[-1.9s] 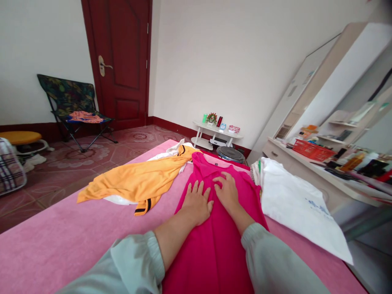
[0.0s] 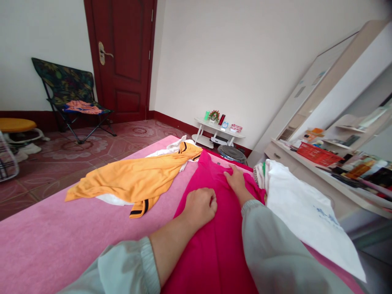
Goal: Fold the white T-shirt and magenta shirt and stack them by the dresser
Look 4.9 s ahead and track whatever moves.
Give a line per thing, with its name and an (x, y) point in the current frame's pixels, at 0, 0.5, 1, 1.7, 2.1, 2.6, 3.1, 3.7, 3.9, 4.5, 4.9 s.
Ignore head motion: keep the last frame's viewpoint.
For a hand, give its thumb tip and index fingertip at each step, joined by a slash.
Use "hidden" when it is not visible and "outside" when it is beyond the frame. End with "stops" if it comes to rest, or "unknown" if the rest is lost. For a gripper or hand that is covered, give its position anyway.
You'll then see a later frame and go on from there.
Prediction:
magenta shirt: (219, 227) (218, 223) (218, 222) (217, 222) (216, 243) (216, 243) (219, 261) (228, 268) (226, 252) stops
left hand: (212, 201)/(214, 202) (210, 198)/(210, 198) (206, 197)/(209, 196) (200, 196)/(208, 193) (199, 194)/(208, 192) (198, 199)/(207, 191) outside unknown
right hand: (228, 173)/(229, 169) (215, 164)/(211, 159) unknown

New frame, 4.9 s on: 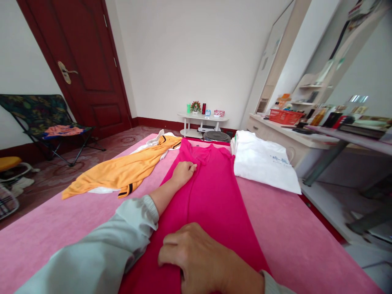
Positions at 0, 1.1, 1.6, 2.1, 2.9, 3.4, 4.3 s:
magenta shirt: (203, 204) (197, 198) (198, 203) (196, 211) (196, 211) (201, 209) (201, 191)
left hand: (195, 166)/(195, 171) (196, 179)/(195, 166) (194, 178)/(196, 164) (182, 182)/(192, 170) (168, 249)/(180, 204) outside (182, 204)/(187, 189)
right hand: (173, 291)/(164, 269) (200, 150)/(202, 150) (204, 160)/(208, 152) (193, 211)/(192, 185) outside outside (224, 156)/(225, 152)

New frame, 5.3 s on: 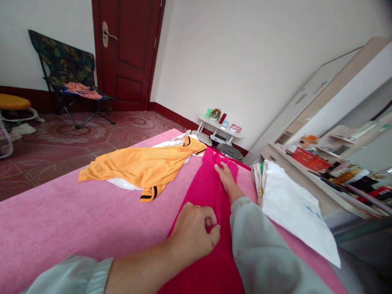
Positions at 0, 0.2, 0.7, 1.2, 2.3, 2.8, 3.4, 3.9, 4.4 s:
magenta shirt: (211, 208) (215, 212) (201, 240) (202, 239) (211, 226) (204, 218) (202, 219) (203, 235) (201, 234)
left hand: (216, 227)/(214, 231) (215, 228)/(214, 232) (214, 227)/(213, 222) (218, 265)/(220, 223) outside (235, 189)/(235, 179) (221, 190)/(220, 178) (214, 221)/(217, 199) (206, 213)/(217, 217)
right hand: (217, 163)/(219, 161) (220, 169)/(223, 164) (232, 260)/(228, 258) outside outside/(200, 263) outside/(197, 258) outside/(200, 262) outside outside

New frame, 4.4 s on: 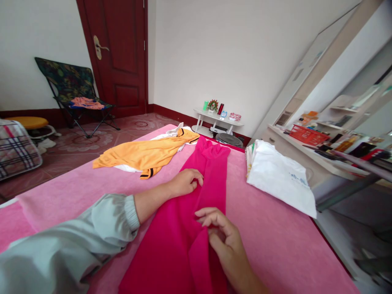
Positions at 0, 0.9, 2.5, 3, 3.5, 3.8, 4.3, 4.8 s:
magenta shirt: (195, 204) (193, 210) (198, 218) (208, 173) (209, 171) (210, 170) (208, 173) (209, 174)
left hand: (195, 184)/(204, 187) (204, 190)/(206, 189) (166, 232)/(175, 240) (197, 158)/(194, 155) (198, 164)/(197, 159) (198, 170)/(199, 168) (192, 174)/(193, 169) (186, 181)/(190, 178)
right hand: (210, 233)/(205, 232) (196, 251)/(185, 258) (215, 266)/(199, 282) (225, 168)/(225, 164) (222, 172)/(221, 170) (227, 175)/(224, 173) (228, 189)/(226, 180) (229, 190)/(226, 191)

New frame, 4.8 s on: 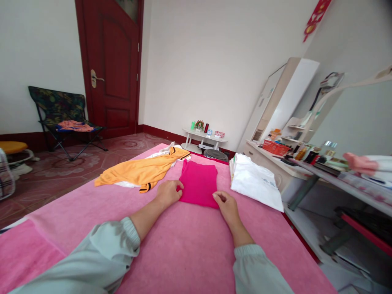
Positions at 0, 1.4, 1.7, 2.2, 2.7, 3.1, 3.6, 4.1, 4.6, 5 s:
left hand: (180, 191)/(183, 188) (205, 182)/(200, 174) (204, 182)/(199, 172) (204, 181)/(197, 173) (204, 181)/(197, 173) (203, 182)/(196, 172) (204, 187)/(196, 172) (204, 188)/(198, 177) (192, 189)/(184, 179) (184, 183)/(181, 174)
right hand: (216, 195)/(213, 197) (212, 173)/(210, 169) (210, 171)/(208, 172) (193, 166)/(185, 162) (194, 164)/(193, 164) (191, 162)/(189, 160) (191, 170)/(191, 167) (206, 183)/(210, 178) (210, 193)/(213, 187) (192, 203)/(194, 192)

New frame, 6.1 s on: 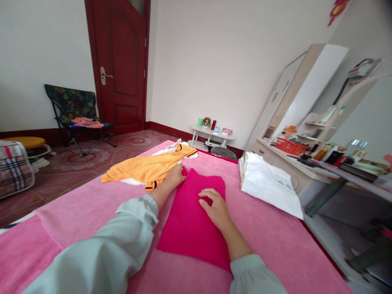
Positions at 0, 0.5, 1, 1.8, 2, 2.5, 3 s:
left hand: (186, 177)/(184, 169) (188, 168)/(185, 165) (192, 173)/(187, 178) (203, 188)/(207, 183) (204, 187)/(205, 180) (202, 186)/(195, 174) (215, 192)/(212, 183)
right hand: (202, 200)/(199, 196) (203, 199)/(198, 195) (217, 193)/(217, 186) (209, 192)/(204, 178) (206, 190)/(208, 180) (206, 188)/(213, 181) (215, 194)/(214, 187)

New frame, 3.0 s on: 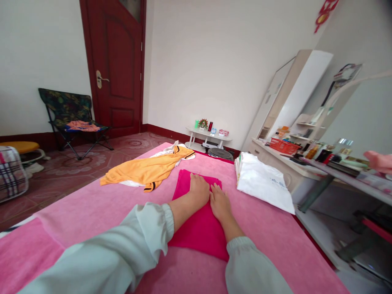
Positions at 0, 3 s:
left hand: (211, 191)/(209, 183) (197, 225)/(202, 208)
right hand: (212, 193)/(210, 186) (193, 177)/(194, 178)

